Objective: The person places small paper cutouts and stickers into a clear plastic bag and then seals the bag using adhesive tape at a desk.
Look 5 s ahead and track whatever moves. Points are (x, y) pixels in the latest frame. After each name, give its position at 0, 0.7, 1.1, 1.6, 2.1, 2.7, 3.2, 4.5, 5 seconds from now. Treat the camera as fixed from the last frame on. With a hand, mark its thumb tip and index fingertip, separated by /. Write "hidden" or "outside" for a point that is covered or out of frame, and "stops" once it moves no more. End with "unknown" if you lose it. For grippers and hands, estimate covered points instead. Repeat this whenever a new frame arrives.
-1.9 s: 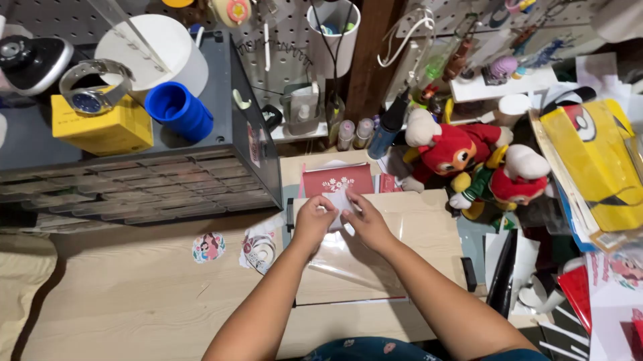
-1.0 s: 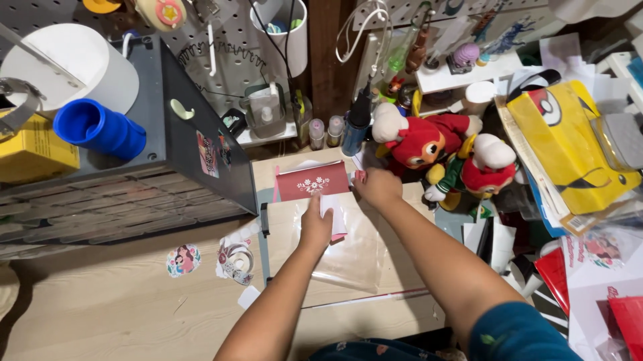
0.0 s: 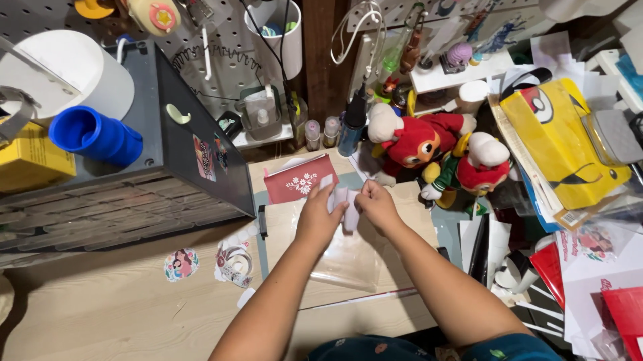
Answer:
bunch of white and pink paper cutouts: (340, 202) (344, 219) (329, 217) (319, 219) (331, 209) (332, 222) (322, 220) (332, 291) (328, 305)
left hand: (344, 203)/(332, 183) (352, 225)/(347, 225) (331, 213)/(319, 183) (323, 214)/(321, 200) (344, 205)/(338, 203) (327, 221)/(318, 197) (316, 216)/(318, 206) (331, 290)/(329, 284) (335, 300)/(330, 295)
right hand: (359, 199)/(362, 201) (354, 215)/(357, 205) (356, 185)/(358, 170) (357, 176)/(355, 173) (337, 229)/(343, 224) (367, 177)/(358, 180) (347, 167)/(346, 170) (347, 270)/(349, 259) (335, 283)/(335, 267)

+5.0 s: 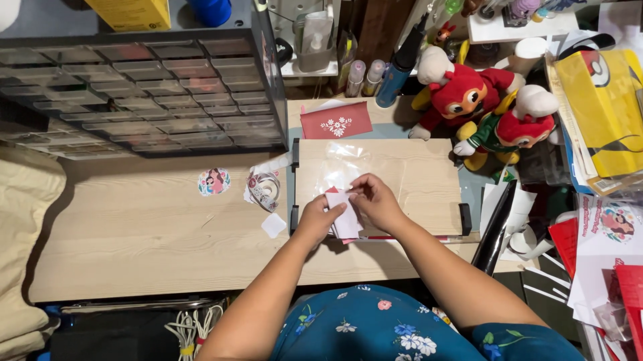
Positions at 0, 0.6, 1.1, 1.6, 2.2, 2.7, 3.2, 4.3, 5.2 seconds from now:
bunch of white and pink paper cutouts: (343, 215) (344, 216) (342, 215) (345, 222) (343, 217) hidden hidden hidden (310, 196)
clear plastic bag: (360, 175) (360, 175) (360, 175) (360, 175) (360, 175) (357, 184) (358, 208) (356, 192) (371, 179)
left hand: (351, 208)/(346, 207) (341, 218)/(333, 212) (340, 211)/(339, 209) (349, 218)/(349, 199) (338, 196)/(340, 197) (321, 194)/(310, 173) (330, 190)/(329, 192) (306, 170)/(298, 166) (332, 191)/(322, 190)
right hand: (351, 198)/(352, 185) (345, 217)/(347, 212) (346, 213)/(342, 214) (348, 220)/(346, 215) (347, 226)/(352, 202) (389, 202)/(407, 190) (379, 213)/(387, 189) (413, 206)/(419, 214) (445, 185)/(446, 176)

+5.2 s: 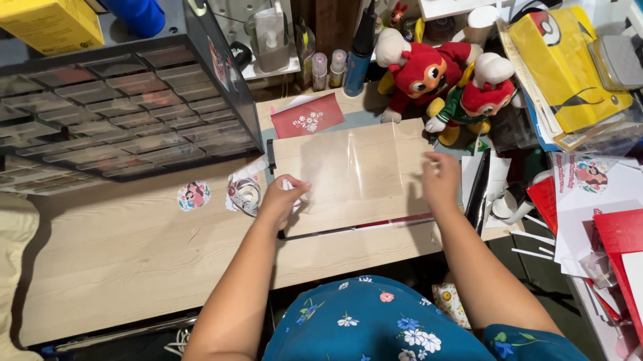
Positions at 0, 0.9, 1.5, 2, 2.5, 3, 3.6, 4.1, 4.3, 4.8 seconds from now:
bunch of white and pink paper cutouts: (292, 194) (317, 185) (335, 179) (367, 165) (370, 175) (333, 195) (269, 172) (241, 256) (243, 254) (205, 275)
clear plastic bag: (352, 168) (338, 177) (340, 177) (362, 165) (354, 173) (337, 181) (311, 186) (318, 222) (312, 225) (281, 230)
left hand: (313, 185)/(304, 186) (307, 166)/(301, 176) (331, 179)/(317, 167) (350, 179)/(355, 161) (352, 187)/(353, 173) (314, 172)/(307, 156) (366, 214)/(373, 206) (256, 191)/(264, 195) (290, 221)/(286, 212) (245, 240)/(242, 234)
right hand: (424, 164)/(424, 155) (350, 185)/(349, 168) (348, 180)/(348, 170) (356, 187)/(352, 179) (360, 173)/(371, 159) (339, 182)/(343, 187) (317, 214)/(288, 180) (326, 265)/(293, 224) (320, 270)/(292, 239) (321, 231)/(303, 214)

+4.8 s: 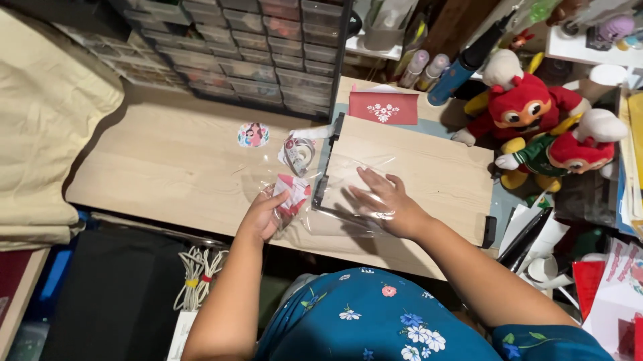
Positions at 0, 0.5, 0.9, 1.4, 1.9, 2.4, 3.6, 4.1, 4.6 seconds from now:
bunch of white and pink paper cutouts: (291, 194) (279, 213) (295, 224) (286, 214) (200, 213) (107, 168) stops
clear plastic bag: (327, 198) (315, 213) (330, 218) (310, 204) (221, 206) (164, 186) (132, 174) stops
roll of printed sticker tape: (299, 153) (299, 153) (299, 153) (299, 153) (299, 153) (299, 153) (302, 158) (285, 164) (295, 171)
left hand: (290, 193)/(288, 187) (277, 212)/(273, 206) (282, 228)/(280, 224) (266, 225)/(259, 214) (174, 215)/(164, 202) (151, 201)/(125, 186) (281, 175)/(279, 163) (270, 163)/(266, 161) (242, 178)/(205, 154)
right hand: (362, 214)/(352, 192) (366, 219)/(361, 194) (386, 211)/(379, 188) (376, 200)/(372, 184) (286, 220)/(279, 200) (214, 196)/(218, 176) (301, 161)/(315, 151) (281, 167)/(294, 148) (291, 182)/(298, 154)

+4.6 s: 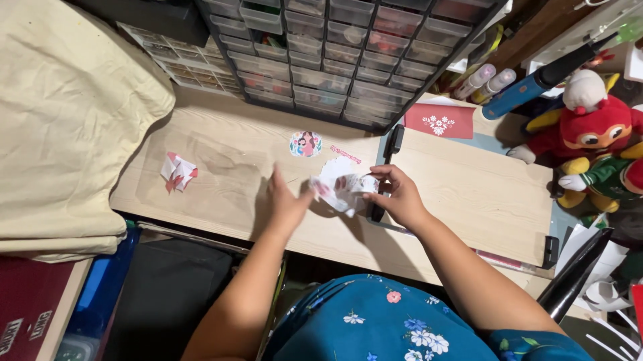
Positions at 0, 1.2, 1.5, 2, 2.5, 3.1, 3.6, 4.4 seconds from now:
roll of printed sticker tape: (364, 185) (360, 196) (357, 201) (362, 211) (355, 217) (344, 229) (351, 217) (336, 176)
left hand: (315, 191)/(276, 164) (333, 196)/(330, 187) (340, 195)/(342, 188) (354, 214)/(360, 210) (345, 225)/(347, 218) (340, 231)/(340, 227) (341, 224)/(347, 211) (346, 185)/(340, 187)
right hand: (364, 197)/(372, 169) (357, 207)/(367, 188) (358, 209)/(367, 189) (367, 212)/(367, 180) (356, 228)/(349, 210) (349, 239)/(353, 228) (350, 231)/(348, 208) (366, 206)/(366, 189)

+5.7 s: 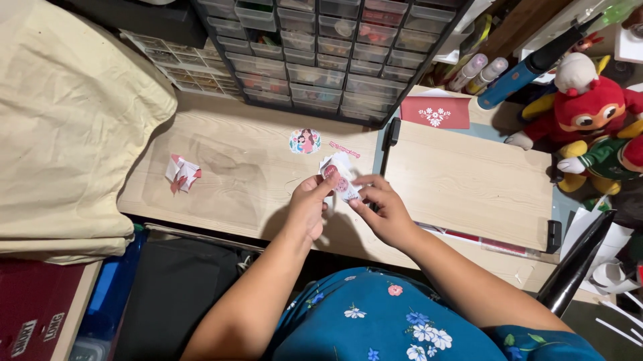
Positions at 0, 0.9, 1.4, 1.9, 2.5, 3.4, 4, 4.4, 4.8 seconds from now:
roll of printed sticker tape: (339, 178) (349, 190) (363, 205) (349, 205) (353, 212) (357, 200) (364, 195) (373, 200) (364, 197)
left hand: (343, 172)/(334, 186) (336, 175)/(340, 187) (345, 217)/(363, 191) (348, 223)/(350, 197) (349, 228)/(351, 203) (356, 211)/(351, 189) (360, 206)/(361, 182) (358, 217)/(368, 194) (360, 213)/(359, 190)
right hand: (350, 201)/(354, 204) (356, 206)/(351, 174) (351, 209)/(348, 205) (352, 208)/(355, 210) (349, 221)/(355, 219) (363, 203)/(361, 207) (360, 196)/(360, 199) (360, 211)/(360, 206) (370, 194)/(367, 195)

